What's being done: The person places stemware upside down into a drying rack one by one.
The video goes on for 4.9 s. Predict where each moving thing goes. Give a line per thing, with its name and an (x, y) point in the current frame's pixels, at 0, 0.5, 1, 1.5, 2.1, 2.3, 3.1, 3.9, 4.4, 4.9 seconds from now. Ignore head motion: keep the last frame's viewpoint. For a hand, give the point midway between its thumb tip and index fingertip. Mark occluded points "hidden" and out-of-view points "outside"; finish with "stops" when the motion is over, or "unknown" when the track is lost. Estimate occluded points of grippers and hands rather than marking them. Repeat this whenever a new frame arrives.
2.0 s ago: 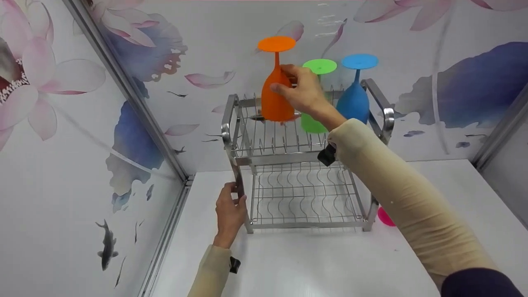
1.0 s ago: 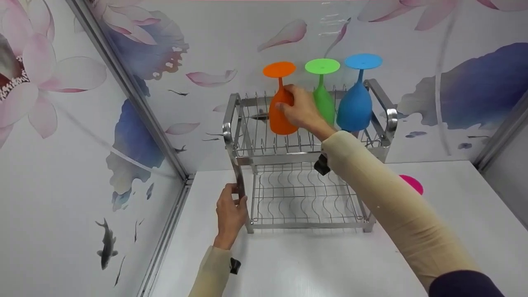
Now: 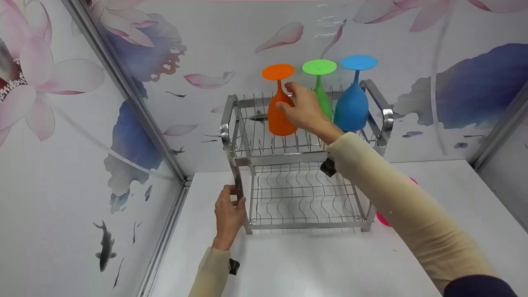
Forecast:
pink plastic goblet: (388, 213) (388, 213) (388, 213) (388, 213) (388, 213) (388, 213) (388, 213) (396, 198) (395, 197) (398, 194)
right hand: (284, 96) (303, 99) (349, 102) (394, 119) (426, 160) (428, 170) (420, 198) (400, 201) (399, 200) (405, 198)

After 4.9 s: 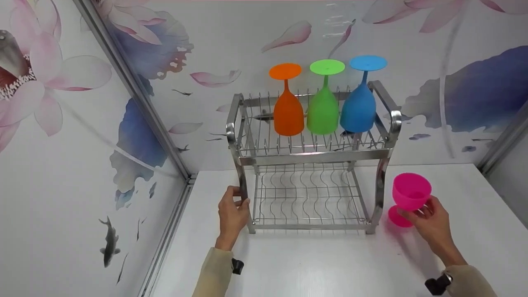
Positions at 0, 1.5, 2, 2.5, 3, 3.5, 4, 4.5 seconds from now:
pink plastic goblet: (409, 197) (374, 211) (347, 220) (344, 221) (339, 214) (342, 217) (341, 217) (338, 190)
left hand: (251, 195) (300, 216) (320, 220) (325, 220) (318, 218) (319, 220) (317, 219) (273, 197)
right hand: (411, 201) (376, 215) (347, 223) (345, 223) (353, 226) (354, 213) (347, 212) (343, 188)

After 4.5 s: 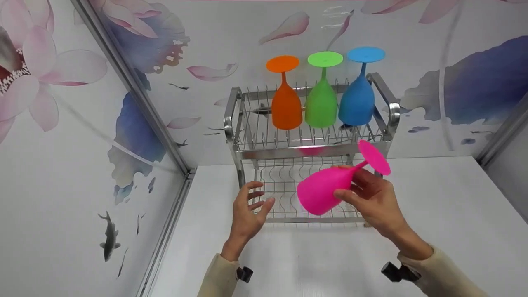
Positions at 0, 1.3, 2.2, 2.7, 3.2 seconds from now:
pink plastic goblet: (335, 183) (254, 99) (252, 102) (249, 105) (249, 104)
left hand: (272, 191) (249, 191) stops
right hand: (341, 181) (252, 94) stops

